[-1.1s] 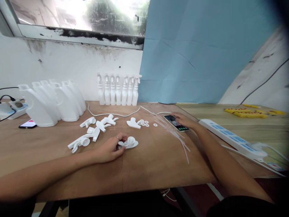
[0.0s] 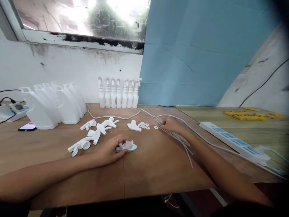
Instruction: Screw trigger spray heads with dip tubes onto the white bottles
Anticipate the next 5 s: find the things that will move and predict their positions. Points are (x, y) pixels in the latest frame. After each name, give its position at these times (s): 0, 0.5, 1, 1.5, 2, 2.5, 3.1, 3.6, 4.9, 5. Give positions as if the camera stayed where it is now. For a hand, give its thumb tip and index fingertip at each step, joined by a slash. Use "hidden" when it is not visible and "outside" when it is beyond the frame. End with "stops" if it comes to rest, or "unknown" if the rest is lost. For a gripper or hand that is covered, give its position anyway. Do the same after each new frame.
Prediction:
white trigger spray head: (128, 146) (128, 146) (128, 146) (129, 146) (130, 146) (130, 145) (129, 147) (129, 134) (202, 47) (203, 47)
translucent dip tube: hidden (175, 138) (189, 143) (142, 101) (147, 107) (145, 106) (142, 113) (128, 114) (153, 70) (153, 69)
white plastic bottle: (39, 111) (39, 111) (39, 111) (39, 111) (39, 111) (39, 111) (39, 111) (39, 111) (45, 93) (46, 91)
left hand: (126, 150)/(130, 143) (127, 149)/(130, 141) (127, 150)/(130, 142) (127, 150)/(131, 145) (128, 151)/(129, 150) (128, 150)/(130, 148) (128, 150)/(130, 148) (130, 133)/(124, 136) unknown
right hand: (163, 127)/(164, 128) (164, 130)/(160, 125) (165, 114)/(165, 107) (137, 116)/(135, 121) (132, 131)/(133, 134) (132, 132)/(133, 136) (128, 140)/(133, 143) (139, 126)/(125, 122) (189, 50)/(178, 59) (192, 48)/(178, 58)

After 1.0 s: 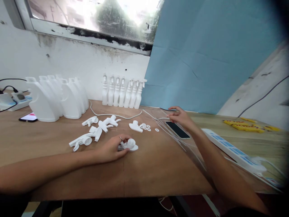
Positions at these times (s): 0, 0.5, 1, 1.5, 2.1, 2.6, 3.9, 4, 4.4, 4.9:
white trigger spray head: (130, 145) (131, 146) (132, 145) (131, 145) (131, 147) (132, 133) (217, 54) (218, 54) (234, 56) (211, 57)
translucent dip tube: (190, 148) (148, 102) (153, 109) (150, 107) (146, 114) (133, 114) (164, 72) (163, 71) (163, 70) (161, 77)
white plastic bottle: (42, 102) (42, 102) (42, 102) (42, 102) (42, 102) (42, 102) (54, 85) (55, 83) (98, 107) (105, 110)
left hand: (129, 149)/(132, 142) (129, 150)/(133, 144) (130, 150)/(130, 149) (130, 149)/(132, 147) (130, 150)/(131, 148) (134, 133)/(127, 136) unknown
right hand: (168, 117)/(168, 110) (142, 116)/(139, 122) (136, 131)/(136, 134) (135, 132)/(136, 136) (130, 139)/(135, 143) (143, 127)/(130, 121) (204, 56)/(191, 63) (208, 54)/(190, 63) (228, 52)/(205, 64) (198, 61)/(188, 66)

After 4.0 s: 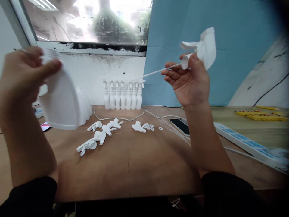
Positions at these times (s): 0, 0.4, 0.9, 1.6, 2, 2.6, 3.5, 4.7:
white trigger spray head: (203, 50) (221, 49) (197, 53) (139, 97) (136, 97) (131, 97) stops
translucent dip tube: (155, 72) (155, 71) (154, 78) hidden hidden hidden hidden hidden
white plastic bottle: (59, 96) (98, 113) (104, 115) (136, 132) (134, 133) (129, 132) stops
left hand: (62, 65)/(48, 59) (121, 99)/(113, 89) (128, 102)/(120, 93) (139, 124)/(136, 113) (132, 104)/(134, 85) (126, 97)/(127, 95) stops
right hand: (193, 51)/(179, 61) (214, 47)/(195, 60) (185, 59)/(177, 64) (137, 111)/(136, 108) (134, 113)/(130, 108) (131, 106)/(125, 106) (129, 106)/(125, 107) (128, 107)/(124, 107)

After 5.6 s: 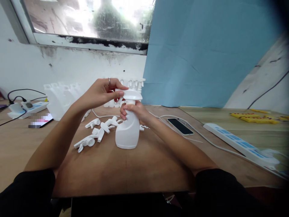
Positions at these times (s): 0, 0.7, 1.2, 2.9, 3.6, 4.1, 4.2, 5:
white trigger spray head: (131, 95) (136, 96) (108, 58) (100, 80) stops
white plastic bottle: (128, 130) (131, 129) (110, 91) (101, 97) stops
white trigger spray head: (105, 127) (105, 127) (105, 127) (105, 127) (107, 128) (115, 124) (123, 128) (134, 141)
left hand: (125, 95)/(127, 92) (116, 130)/(123, 126) (112, 92)/(106, 88) (108, 105)/(104, 105) (110, 125)/(103, 126) (117, 125)/(114, 122) (123, 129)/(121, 125) (132, 146)/(131, 139)
right hand: (123, 108)/(123, 106) (128, 111)/(124, 106) (159, 79)/(157, 75) (175, 125)/(170, 129) unknown

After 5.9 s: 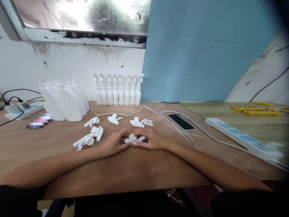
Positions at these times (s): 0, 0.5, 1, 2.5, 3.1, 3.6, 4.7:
white trigger spray head: (134, 140) (132, 142) (132, 142) (132, 142) (131, 142) (132, 143) (137, 122)
translucent dip tube: hidden hidden hidden (180, 90) (143, 105) (133, 116) (121, 104)
left hand: (132, 144)/(131, 137) (131, 146)/(130, 143) (132, 146)/(130, 141) (130, 146)/(133, 140) (130, 147)/(136, 138) (130, 146)/(132, 141) (130, 133)/(130, 124)
right hand: (136, 145)/(134, 138) (135, 146)/(132, 141) (134, 146)/(132, 141) (159, 106)/(158, 102) (135, 129)/(137, 132) (130, 133)/(134, 137) (138, 125)/(141, 122)

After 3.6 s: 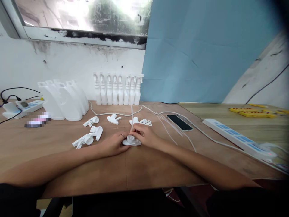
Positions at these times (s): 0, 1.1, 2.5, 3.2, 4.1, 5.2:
white trigger spray head: (131, 141) (137, 121) (209, 37) (206, 39) (136, 80) (125, 88)
translucent dip tube: (132, 116) (121, 103) (150, 57) (150, 61) hidden hidden
white plastic bottle: (71, 104) (71, 104) (88, 108) (87, 109) (127, 122) (122, 125)
left hand: (129, 145)/(131, 140) (130, 133)/(130, 124) (106, 100)/(100, 97) (104, 100)/(106, 97) (137, 112)/(138, 99) (120, 85)/(117, 84)
right hand: (130, 133)/(134, 136) (138, 124)/(140, 121) (207, 45)/(215, 46) (209, 46)/(213, 45) (140, 84)/(139, 78) (132, 91)/(121, 98)

